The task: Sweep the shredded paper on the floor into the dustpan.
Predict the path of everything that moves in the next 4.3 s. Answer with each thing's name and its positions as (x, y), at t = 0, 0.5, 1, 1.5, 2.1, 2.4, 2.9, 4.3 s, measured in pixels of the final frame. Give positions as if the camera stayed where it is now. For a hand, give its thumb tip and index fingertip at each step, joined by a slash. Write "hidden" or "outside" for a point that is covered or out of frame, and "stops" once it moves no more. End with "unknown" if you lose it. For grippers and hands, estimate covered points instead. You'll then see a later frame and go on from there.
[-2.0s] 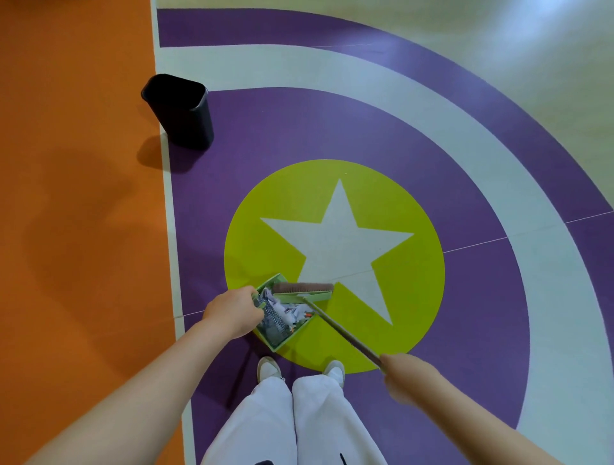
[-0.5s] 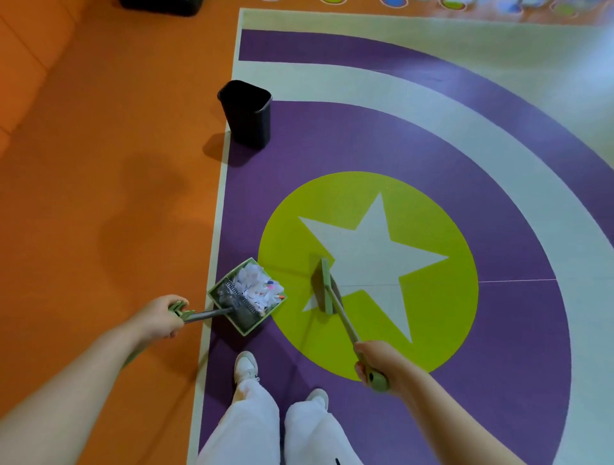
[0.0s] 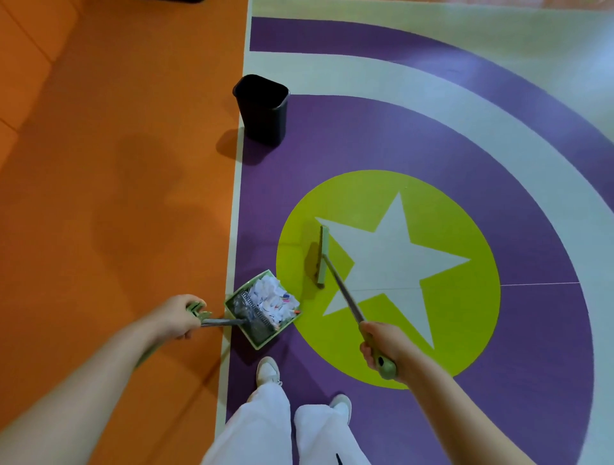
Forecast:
green long-handled dustpan: (252, 320) (242, 308) (234, 305) (228, 304) (225, 304) (224, 308) (228, 311) (219, 305)
green broom with metal handle: (341, 283) (340, 259) (326, 295) (313, 257) (244, 252) (281, 260) (330, 287) (306, 265)
pile of shredded paper: (272, 299) (261, 288) (253, 286) (246, 285) (240, 284) (240, 287) (246, 291) (232, 281)
left hand: (187, 330)/(202, 310) (192, 301)/(204, 289) (201, 303)/(211, 295) (204, 304)/(208, 295) (209, 304)/(209, 298) (205, 305)/(208, 299) (203, 308)/(206, 301) (173, 300)/(180, 288)
right hand: (363, 330)/(358, 332) (369, 302)/(364, 301) (392, 347)/(372, 328) (362, 302)/(351, 292) (274, 274)/(275, 275) (322, 291)/(320, 296) (377, 332)/(378, 334) (355, 316)/(352, 308)

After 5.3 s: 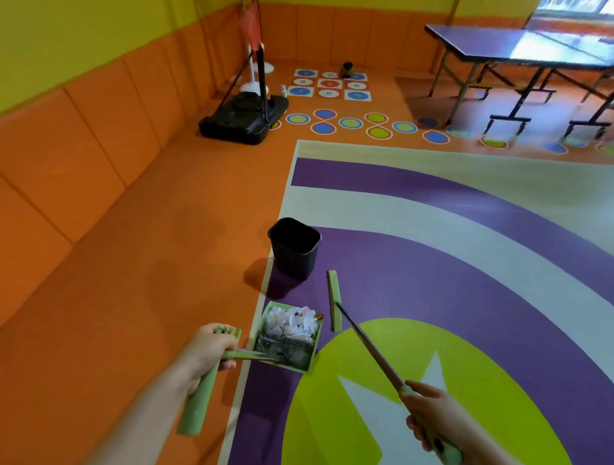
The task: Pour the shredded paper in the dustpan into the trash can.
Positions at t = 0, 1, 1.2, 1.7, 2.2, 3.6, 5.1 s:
green long-handled dustpan: (284, 351) (304, 189) (302, 189) (307, 198) (305, 194) (309, 186) (299, 193)
green broom with metal handle: (363, 337) (364, 209) (358, 203) (356, 208) (352, 206) (366, 190) (350, 198)
pile of shredded paper: (292, 324) (311, 175) (308, 174) (310, 183) (304, 180) (294, 182) (281, 195)
left hand: (228, 349)/(234, 341) (240, 196)/(249, 187) (231, 198)/(239, 189) (234, 205)/(239, 198) (230, 191)/(233, 198) (215, 203)/(216, 201) (218, 240)/(221, 242)
right hand: (401, 398)/(398, 383) (379, 241)/(376, 240) (376, 234)/(373, 232) (375, 232)/(372, 235) (373, 229)/(371, 232) (389, 211)/(386, 211) (373, 215)/(369, 216)

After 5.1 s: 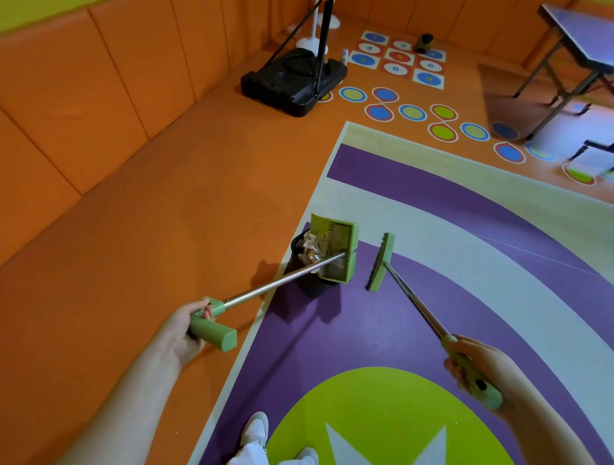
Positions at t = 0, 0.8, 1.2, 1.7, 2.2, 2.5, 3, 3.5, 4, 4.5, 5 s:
green long-handled dustpan: (337, 252) (330, 248) (336, 251) (341, 252) (344, 256) (340, 255) (331, 258) (341, 250) (325, 264) (325, 241) (339, 250)
green broom with metal handle: (412, 295) (409, 307) (416, 307) (422, 312) (417, 317) (413, 321) (410, 323) (414, 324) (420, 327) (420, 328) (427, 327)
pile of shredded paper: (311, 249) (305, 249) (307, 253) (319, 262) (317, 278) (312, 261) stops
left hand: (208, 302)/(211, 305) (228, 332)/(245, 313) (241, 345)/(262, 317) (249, 349)/(267, 320) (246, 364)/(267, 327) (244, 363)/(264, 332) (241, 370)/(262, 336) (243, 363)/(264, 337) (243, 374)/(261, 341) (230, 376)/(252, 342) (248, 377)/(266, 341)
right hand: (444, 343)/(437, 339) (440, 353)/(434, 350) (448, 355)/(442, 351) (456, 359)/(451, 356) (453, 367)/(448, 364) (449, 371)/(444, 369) (445, 375)/(441, 372) (449, 373)/(446, 371) (455, 378)/(450, 377) (456, 377)/(452, 376) (465, 376)/(460, 373)

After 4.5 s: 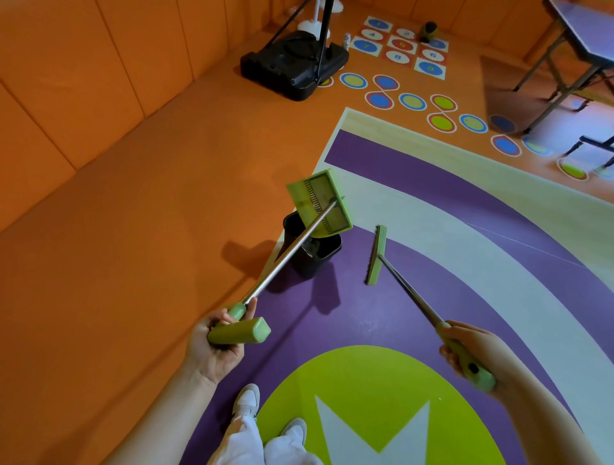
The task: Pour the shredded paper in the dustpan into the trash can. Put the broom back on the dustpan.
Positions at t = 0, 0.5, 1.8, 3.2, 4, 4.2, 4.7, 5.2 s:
green long-handled dustpan: (321, 203) (335, 210) (207, 231) (179, 251) (179, 251) (180, 254) (214, 294) (229, 311)
green broom with metal handle: (408, 287) (410, 282) (304, 221) (244, 286) (227, 283) (228, 281) (220, 281) (211, 289)
left hand: (228, 320)/(248, 299) (245, 320)/(262, 297) (187, 261)/(190, 259) (181, 232)/(181, 228) (175, 244)/(178, 232) (177, 243)/(180, 235) unknown
right hand: (438, 330)/(435, 328) (448, 328)/(442, 326) (327, 240)/(321, 231) (180, 220)/(183, 223) (153, 206)/(159, 221) (153, 201)/(161, 219) (154, 202)/(162, 224) (189, 201)/(199, 206)

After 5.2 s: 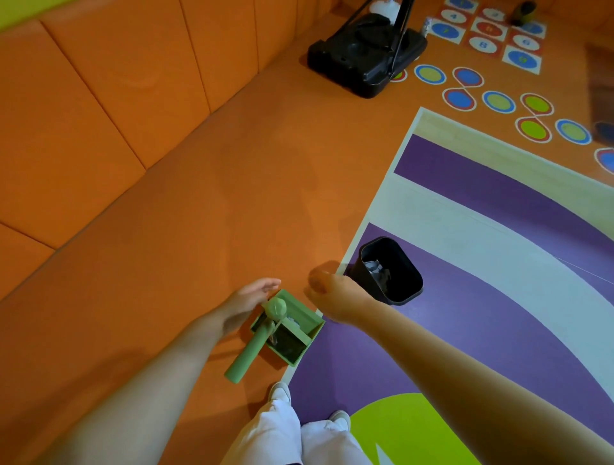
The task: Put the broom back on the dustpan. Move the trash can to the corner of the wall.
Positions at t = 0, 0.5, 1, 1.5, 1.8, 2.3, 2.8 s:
black trash can: (386, 271) (386, 271) (386, 271) (386, 271) (389, 272) (383, 276) (391, 241)
pile of shredded paper: (378, 273) (378, 273) (378, 273) (378, 273) (378, 273) (380, 271) (386, 236)
left hand: (272, 296)/(283, 285) (317, 250)/(319, 236) (393, 224)/(389, 215) (390, 252)/(383, 246) (377, 256)/(370, 248) (369, 254)/(359, 245) (364, 217)/(365, 218)
right hand: (307, 287)/(312, 284) (377, 291)/(382, 266) (456, 272)/(454, 254) (448, 274)/(446, 262) (426, 287)/(428, 283) (415, 285)/(416, 289) (433, 240)/(434, 242)

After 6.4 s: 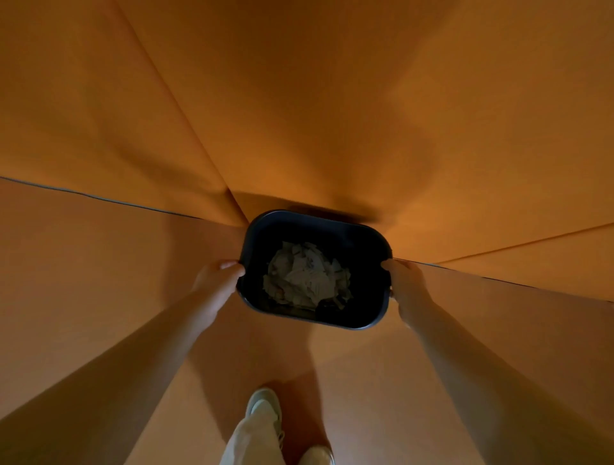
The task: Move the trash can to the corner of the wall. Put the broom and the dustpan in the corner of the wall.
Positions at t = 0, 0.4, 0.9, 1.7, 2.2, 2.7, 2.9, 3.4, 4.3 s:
black trash can: (315, 269) (319, 262) (319, 261) (300, 277) (300, 277) (300, 277) (300, 277) hidden hidden
left hand: (242, 271)/(242, 271) (255, 264)/(261, 260) (261, 272)/(255, 249) unknown
right hand: (379, 266)/(381, 273) (382, 266)/(382, 267) (374, 275)/(383, 249) unknown

